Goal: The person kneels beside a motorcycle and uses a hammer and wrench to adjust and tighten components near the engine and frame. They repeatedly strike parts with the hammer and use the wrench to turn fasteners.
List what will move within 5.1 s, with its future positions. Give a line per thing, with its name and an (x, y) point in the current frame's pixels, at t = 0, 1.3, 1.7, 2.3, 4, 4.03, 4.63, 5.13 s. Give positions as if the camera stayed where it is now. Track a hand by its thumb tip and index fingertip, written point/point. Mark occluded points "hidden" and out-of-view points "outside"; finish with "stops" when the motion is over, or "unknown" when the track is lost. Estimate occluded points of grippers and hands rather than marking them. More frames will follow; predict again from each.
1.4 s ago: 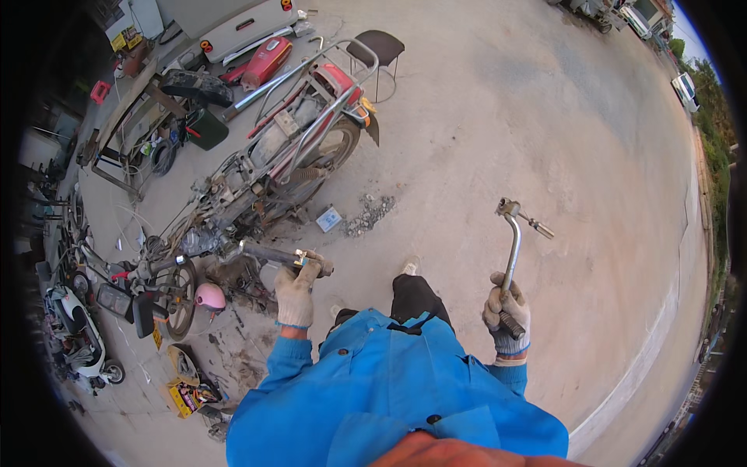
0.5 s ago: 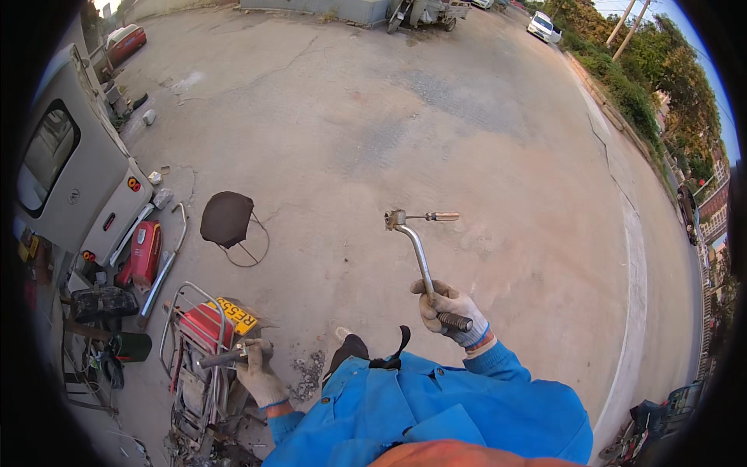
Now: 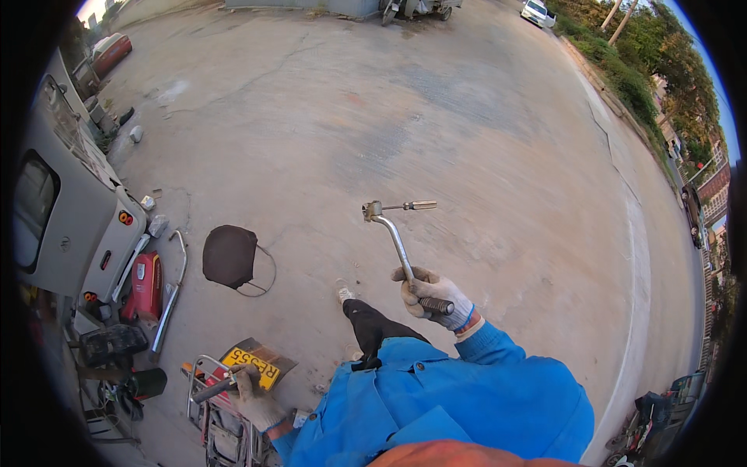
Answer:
chrome kick-start lever with rubber grip: (404, 257) (130, 244) (103, 306) (89, 349) (118, 404) (121, 405) (175, 418) (198, 437)
screwdriver with pale striped handle: (414, 205) (112, 236) (88, 309) (77, 354) (115, 410) (118, 411) (171, 420) (201, 430)
short black metal pipe: (218, 386) (198, 445) (203, 442) (155, 403) (161, 394) (165, 392) (196, 414) (194, 413)
left hand: (239, 370)/(237, 367) (171, 411)/(171, 412) (166, 418)/(171, 418) (127, 381)/(131, 383) (152, 389)/(156, 385) (156, 387)/(162, 384) (188, 406)/(194, 411) (196, 425)/(192, 434)
right hand: (414, 279)/(395, 276) (142, 241)/(146, 252) (111, 281)/(118, 302) (90, 336)/(98, 349) (112, 397)/(121, 398) (116, 399)/(125, 401) (172, 415)/(179, 416) (199, 432)/(205, 435)

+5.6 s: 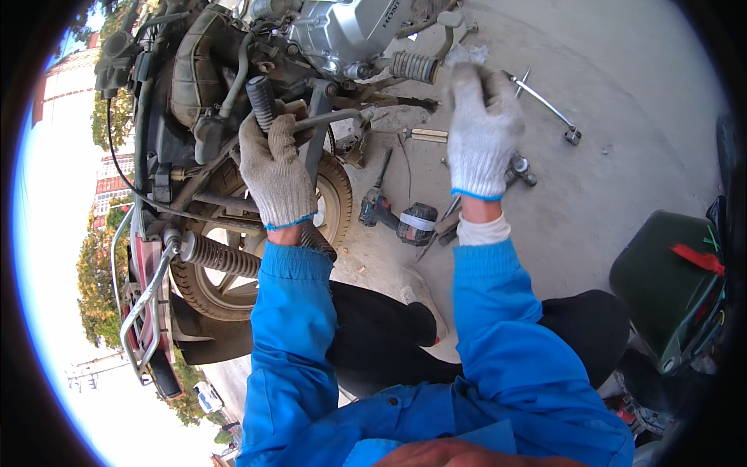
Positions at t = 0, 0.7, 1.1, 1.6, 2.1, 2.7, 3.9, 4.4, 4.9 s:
chrome kick-start lever with rubber grip: (313, 121) (297, 70) (296, 66) (300, 67) (299, 60) stops
screwdriver with pale striped handle: (420, 134) (415, 89) (415, 86) (410, 88) (415, 83) (416, 80) (416, 80) (418, 95) (413, 107)
short black metal pipe: (448, 235) (448, 235) (448, 235) (448, 235) (455, 234) (459, 233) (501, 228) stops
left hand: (280, 115)/(282, 107) (252, 59)/(260, 53) (249, 56)/(259, 49) (298, 59)/(293, 52) (298, 54)/(294, 48) (299, 51)/(297, 45) (305, 52)/(300, 47) stops
right hand: (453, 72)/(452, 76) (417, 83)/(423, 77) (411, 84)/(416, 82) (407, 88)/(418, 82) (423, 96)/(450, 73) (490, 200)/(500, 198) (477, 142)/(495, 125) (427, 100)/(431, 93) (419, 116)/(421, 105)

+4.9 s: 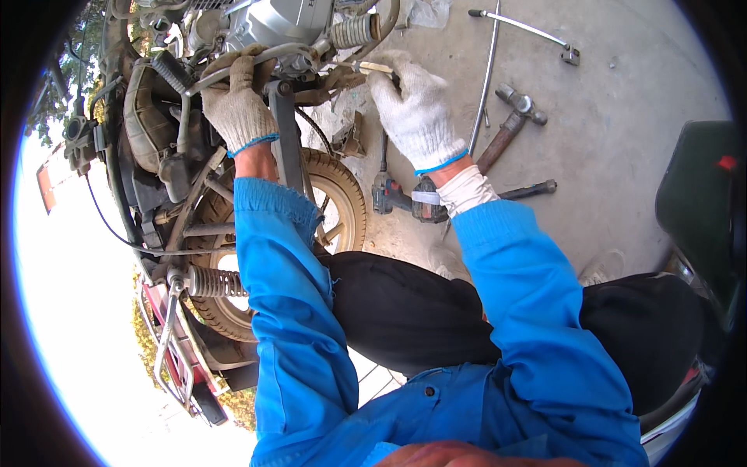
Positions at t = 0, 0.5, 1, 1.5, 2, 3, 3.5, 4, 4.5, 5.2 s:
chrome kick-start lever with rubber grip: (239, 67) (255, 72) (393, 115) (440, 136) (456, 140) (437, 155) (439, 150) (433, 112) (270, 75) (259, 66)
screwdriver with pale striped handle: (368, 67) (369, 69) (485, 114) (476, 133) (475, 138) (490, 136) (493, 136) (539, 70) (386, 70) (373, 68)
left hand: (246, 55)/(238, 53) (230, 63)/(224, 65) (360, 109)/(345, 90) (441, 120)/(431, 112) (461, 133)/(461, 134) (432, 166)/(426, 169) (436, 159)/(430, 157) (421, 134)/(410, 133) (259, 86)/(254, 85) (232, 85)/(239, 70)
right hand: (376, 74)/(375, 62) (374, 73)/(388, 75) (493, 107)/(496, 108) (477, 136)/(482, 138) (476, 146)/(489, 148) (490, 142)/(503, 144) (496, 141)/(501, 132) (544, 41)/(546, 56) (398, 62)/(395, 65) (378, 65)/(375, 69)

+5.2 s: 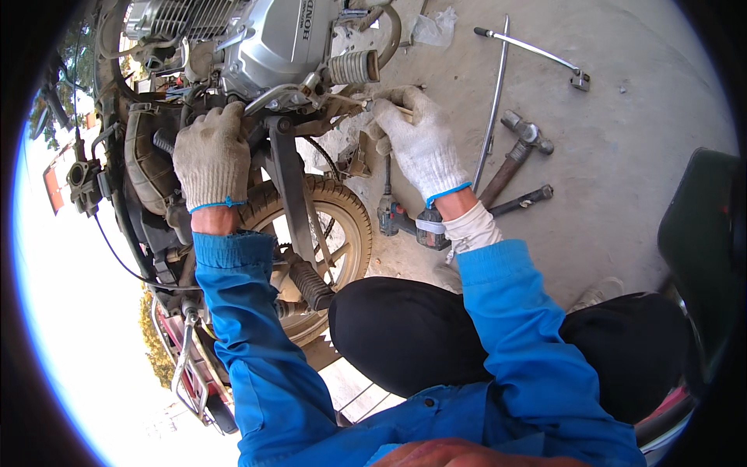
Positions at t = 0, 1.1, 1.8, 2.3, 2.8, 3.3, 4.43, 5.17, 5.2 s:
chrome kick-start lever with rubber grip: (257, 103) (235, 114) (228, 114) (229, 117) (231, 113) (227, 99) stops
screwdriver with pale striped handle: (373, 105) (372, 113) (365, 109) (366, 110) (367, 105) (361, 121) (361, 114) (376, 125) (376, 125)
left hand: (231, 124)/(237, 108) (307, 118)/(298, 102) (279, 79)/(283, 82) (278, 81)/(277, 89) (277, 82)/(272, 81) (279, 78)/(278, 82) (309, 109)/(284, 88) (321, 96)/(312, 67) (321, 95)/(312, 67)
right hand: (378, 104)/(376, 105) (380, 107)/(373, 118) (378, 101)/(377, 110) (379, 104)/(375, 121) (378, 100)/(378, 110) (375, 115)/(366, 130) (369, 113)/(363, 124) (425, 103)/(421, 117) (445, 104)/(442, 114)

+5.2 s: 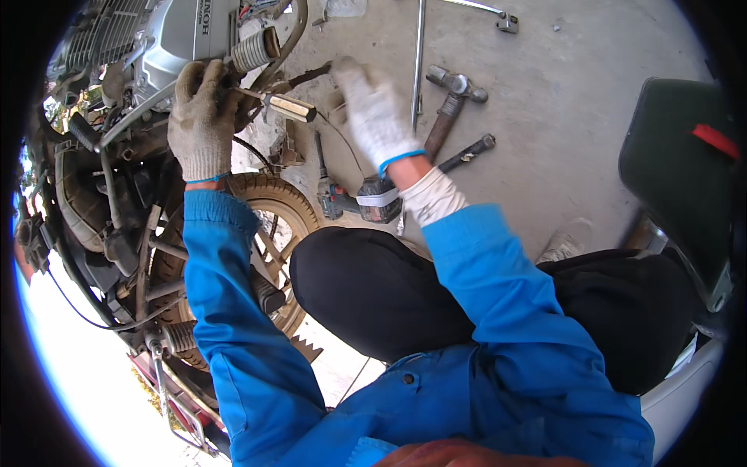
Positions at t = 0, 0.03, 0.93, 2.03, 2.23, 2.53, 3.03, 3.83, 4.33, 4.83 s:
chrome kick-start lever with rubber grip: (140, 111) (139, 112) (143, 104) (143, 109) (143, 107) (143, 107) (142, 108) (153, 113) (192, 100) (201, 83)
screwdriver with pale striped handle: (284, 105) (284, 105) (284, 105) (284, 105) (284, 105) (270, 106) (275, 110) (316, 118) (372, 88) (429, 54)
short black metal pipe: (466, 155) (466, 155) (449, 145) (233, 74) (242, 81) (252, 95) (246, 98) (279, 118) (327, 97) (491, 19)
left hand: (232, 89)/(218, 62) (232, 88)/(218, 62) (237, 90)/(226, 60) (241, 91)/(226, 63) (240, 92)/(225, 63) (240, 92)/(226, 64) (240, 91)/(226, 62) (243, 113)/(215, 65) (181, 122)/(149, 140) (180, 122)/(175, 143)
right hand: (338, 72)/(338, 88) (360, 68)/(361, 81) (464, 139)/(467, 133) (262, 65)/(274, 44) (274, 78)/(284, 60) (281, 115)/(294, 87) (278, 111)/(289, 90) (313, 143)/(330, 126) (374, 119)/(377, 93) (443, 55)/(423, 45)

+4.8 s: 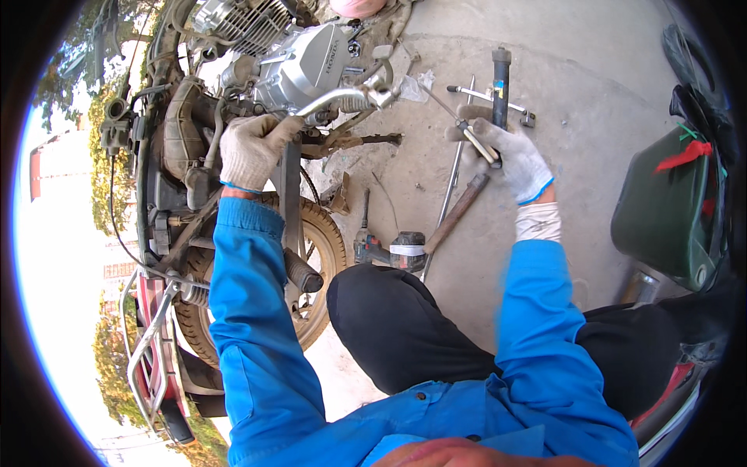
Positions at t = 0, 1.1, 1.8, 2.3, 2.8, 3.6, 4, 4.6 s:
chrome kick-start lever with rubber grip: (320, 103) (276, 112) (275, 109) (282, 130) (280, 126) (264, 114) stops
screwdriver with pale striped handle: (469, 134) (501, 88) stops
short black metal pipe: (501, 99) (366, 124) (363, 129) (377, 121) (370, 117) (385, 112) (385, 112) (394, 121)
left hand: (297, 121)/(281, 135) (261, 119)/(251, 111) (266, 115)/(256, 103) (263, 111)/(261, 107) (259, 107)/(258, 106) (379, 134)/(381, 106) (379, 123)/(381, 110) (383, 121)/(383, 110)
right hand: (479, 127)/(468, 121) (375, 134)/(378, 120) (374, 137)/(378, 125) (386, 130)/(390, 120) (382, 123)/(384, 115) (378, 117)/(395, 97) (380, 114)/(399, 90) (472, 180)/(501, 177)

